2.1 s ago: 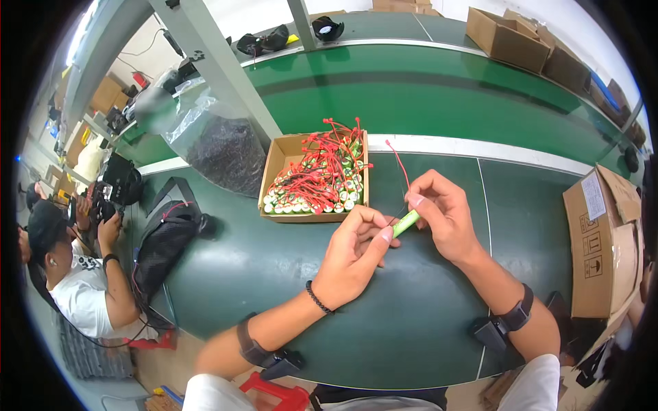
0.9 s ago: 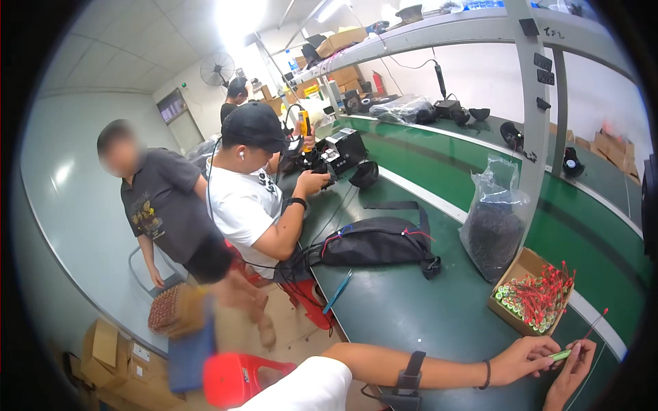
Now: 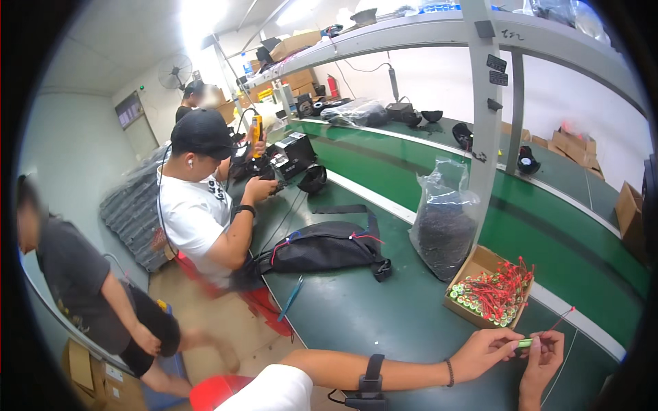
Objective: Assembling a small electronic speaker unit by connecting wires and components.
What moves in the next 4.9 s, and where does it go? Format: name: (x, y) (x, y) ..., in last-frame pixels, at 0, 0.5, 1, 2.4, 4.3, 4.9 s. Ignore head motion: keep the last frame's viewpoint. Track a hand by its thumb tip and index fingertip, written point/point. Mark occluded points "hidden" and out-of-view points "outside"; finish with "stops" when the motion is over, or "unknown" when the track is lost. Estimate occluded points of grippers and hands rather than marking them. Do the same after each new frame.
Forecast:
green battery with red wire: (524, 343) (524, 345) (520, 347) (500, 334) hidden hidden
left hand: (515, 345)/(522, 338) (513, 347)/(520, 337) (514, 344)/(519, 339) (497, 327)/(499, 325) unknown
right hand: (538, 338)/(543, 335) (537, 339)/(544, 338) (527, 344)/(531, 343) (516, 332)/(521, 334) (525, 319)/(527, 326) (511, 322)/(512, 327)

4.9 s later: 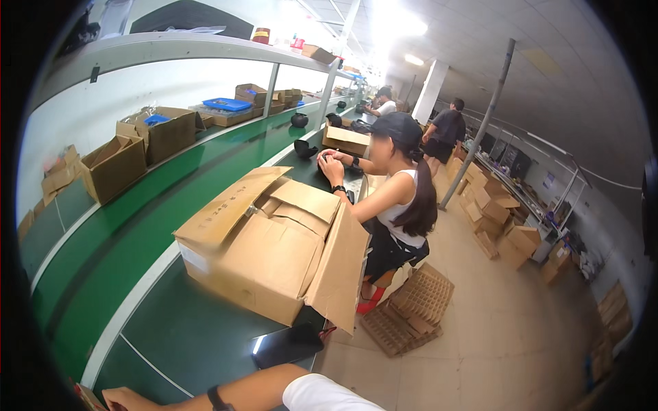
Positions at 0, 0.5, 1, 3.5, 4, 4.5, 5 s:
green battery with red wire: hidden hidden outside (123, 407) hidden hidden hidden

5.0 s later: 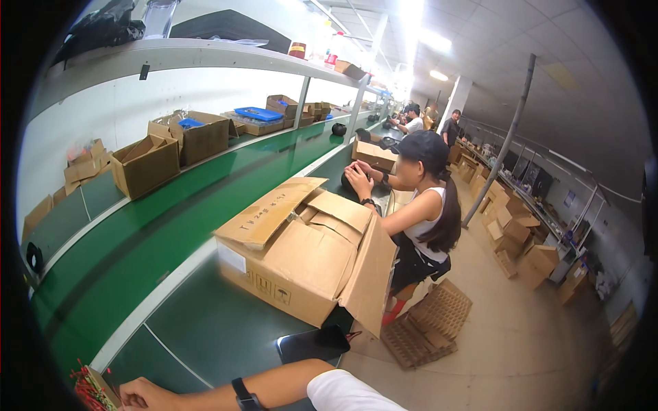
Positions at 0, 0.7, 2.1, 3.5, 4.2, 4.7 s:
green battery with red wire: hidden hidden outside outside (148, 391) (148, 397)
left hand: outside/(127, 406) outside/(135, 403) outside outside (146, 403)/(147, 390) (149, 404)/(149, 392)
right hand: outside/(129, 406) (130, 405)/(136, 399) outside/(134, 410) outside/(119, 407) (143, 377)/(145, 372) (144, 385)/(144, 382)

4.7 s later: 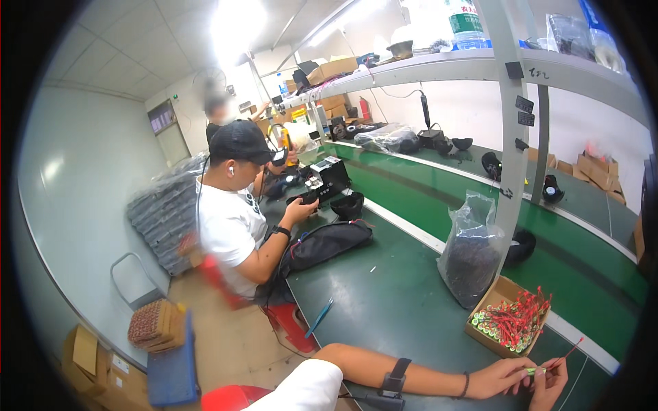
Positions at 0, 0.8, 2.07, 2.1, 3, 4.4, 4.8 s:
green battery with red wire: (531, 371) (534, 371) (536, 369) (536, 368) (533, 371) (561, 354) (592, 343)
black plastic speaker housing: (520, 245) (520, 245) (520, 245) (520, 245) (520, 245) (579, 283) (585, 325)
left hand: (526, 373)/(536, 372) (526, 373)/(535, 371) (525, 371)/(530, 369) (526, 370)/(531, 369) (526, 376)/(531, 373) (564, 300)/(556, 254) (564, 335)/(580, 287)
right hand: (542, 367)/(544, 366) (535, 370)/(541, 365) (537, 371)/(542, 366) (538, 370)/(542, 366) (535, 373)/(540, 368) (565, 352)/(565, 353) (597, 342)/(601, 339)

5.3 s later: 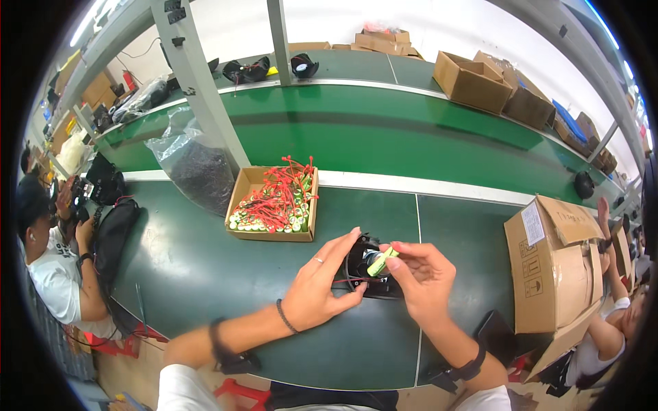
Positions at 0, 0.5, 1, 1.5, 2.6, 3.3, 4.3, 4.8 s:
green battery with red wire: (382, 261) (371, 280) (370, 286) (365, 288) hidden (397, 224) (431, 125) hidden
black plastic speaker housing: (372, 269) (359, 252) (364, 253) (358, 253) (360, 282) (384, 249) (471, 145) (471, 145)
left hand: (361, 288)/(359, 228) (362, 300)/(357, 239) (360, 306)/(359, 245) (358, 305)/(356, 246) (368, 286)/(370, 243) (363, 263)/(361, 228) (339, 274)/(347, 279) (335, 272)/(345, 275)
right hand: (390, 262)/(392, 243) (370, 289)/(384, 284) (368, 295)/(382, 290) (368, 300)/(374, 289) (381, 295)/(391, 250) (406, 267)/(420, 220) (415, 161)/(445, 156) (404, 159)/(422, 150)

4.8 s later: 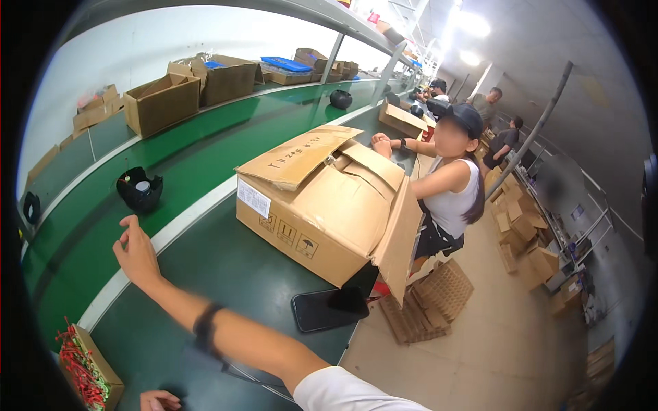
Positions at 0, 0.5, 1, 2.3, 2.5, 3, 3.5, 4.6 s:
left hand: (152, 400)/(163, 391) outside/(146, 378) outside/(158, 380) (195, 399)/(176, 368) (200, 400)/(175, 367) (203, 398)/(184, 368) (196, 398)/(189, 374) (182, 407)/(171, 377)
right hand: (119, 243)/(125, 221) (117, 245)/(120, 232) (118, 247)/(121, 233) (146, 226)/(144, 217) (147, 227)/(145, 219) (148, 226)/(145, 220) (144, 231)/(141, 223) (120, 248)/(122, 236)

